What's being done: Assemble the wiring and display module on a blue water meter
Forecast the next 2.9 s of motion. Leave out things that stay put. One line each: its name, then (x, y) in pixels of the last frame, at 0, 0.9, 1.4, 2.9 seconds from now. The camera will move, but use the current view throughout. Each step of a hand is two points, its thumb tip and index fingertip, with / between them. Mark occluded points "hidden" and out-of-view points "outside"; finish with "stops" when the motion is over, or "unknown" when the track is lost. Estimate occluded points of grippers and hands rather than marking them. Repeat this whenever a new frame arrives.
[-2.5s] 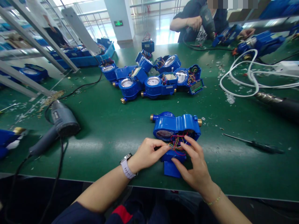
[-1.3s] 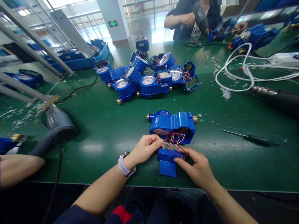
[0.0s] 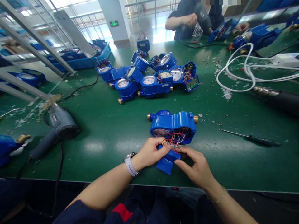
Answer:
blue display module with flip cover: (169, 159) (173, 157) (171, 158) (173, 154)
left hand: (171, 145)/(166, 153) (175, 158)/(174, 151) (172, 155)/(170, 150) (170, 154)/(173, 146)
right hand: (174, 157)/(174, 152) (182, 148)/(180, 150) (200, 148)/(198, 142) outside

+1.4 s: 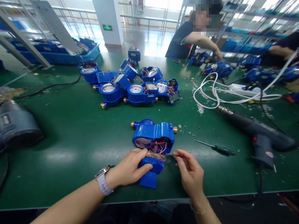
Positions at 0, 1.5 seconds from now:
right hand: (178, 158)/(176, 151) (269, 149)/(275, 150)

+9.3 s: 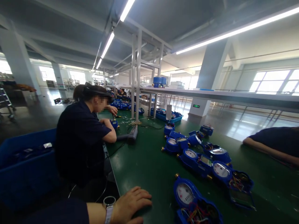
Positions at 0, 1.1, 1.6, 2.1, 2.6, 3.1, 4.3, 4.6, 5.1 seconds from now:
blue display module with flip cover: hidden (176, 213) (176, 213) (173, 212) (173, 212) (171, 205) stops
left hand: outside/(155, 208) (166, 218)/(181, 208) outside/(181, 217) (173, 221)/(174, 218) outside/(178, 221) (172, 217)/(176, 215) (173, 210)/(174, 218) stops

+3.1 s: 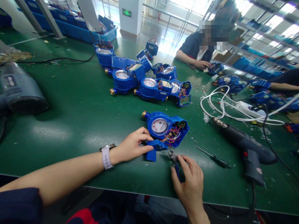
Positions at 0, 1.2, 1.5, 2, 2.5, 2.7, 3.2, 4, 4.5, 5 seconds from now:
right hand: (174, 167)/(178, 156) (176, 167)/(175, 157) (176, 168)/(175, 157) (178, 168)/(176, 157) (180, 167)/(178, 158) stops

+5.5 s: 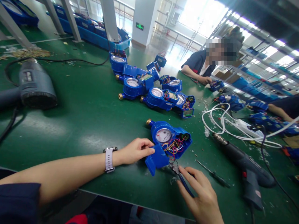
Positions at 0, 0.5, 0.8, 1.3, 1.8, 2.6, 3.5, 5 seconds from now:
blue display module with flip cover: (157, 158) (157, 158) (157, 157) (157, 158) (156, 163) (156, 170) (156, 168) (155, 167)
blue-handled cutting pliers: (179, 174) (179, 173) (178, 173) (180, 177) (177, 192) (181, 184) (186, 184) (179, 183)
left hand: (157, 152)/(154, 153) (156, 152)/(155, 153) (156, 151)/(155, 152) (156, 153)/(154, 153) (158, 160)/(150, 160) (158, 164)/(152, 167) (158, 162)/(152, 164) (157, 163)/(152, 164)
right hand: (182, 180)/(179, 169) (182, 179)/(180, 167) (181, 180)/(178, 168) (181, 180)/(177, 169) (184, 193)/(177, 185) (183, 184)/(180, 174) (183, 189)/(178, 178) (183, 184)/(179, 173)

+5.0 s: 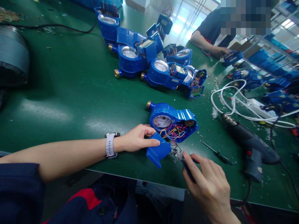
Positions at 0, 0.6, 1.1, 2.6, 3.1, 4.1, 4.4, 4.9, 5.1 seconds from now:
blue-handled cutting pliers: (184, 162) (196, 160) (178, 155) (178, 152) (184, 167) (172, 162) (171, 162) (170, 164) (172, 164)
left hand: (162, 144)/(156, 145) (162, 143)/(157, 143) (161, 147)/(157, 146) (162, 145)/(156, 145) (160, 147)/(160, 143) (160, 155)/(163, 149) stops
right hand: (187, 163)/(184, 153) (193, 167)/(189, 156) (181, 157)/(178, 147) (179, 153)/(177, 143) (186, 171)/(182, 158) (177, 165)/(173, 153) (176, 164)/(171, 154) (173, 168)/(171, 156) (175, 166)/(172, 156)

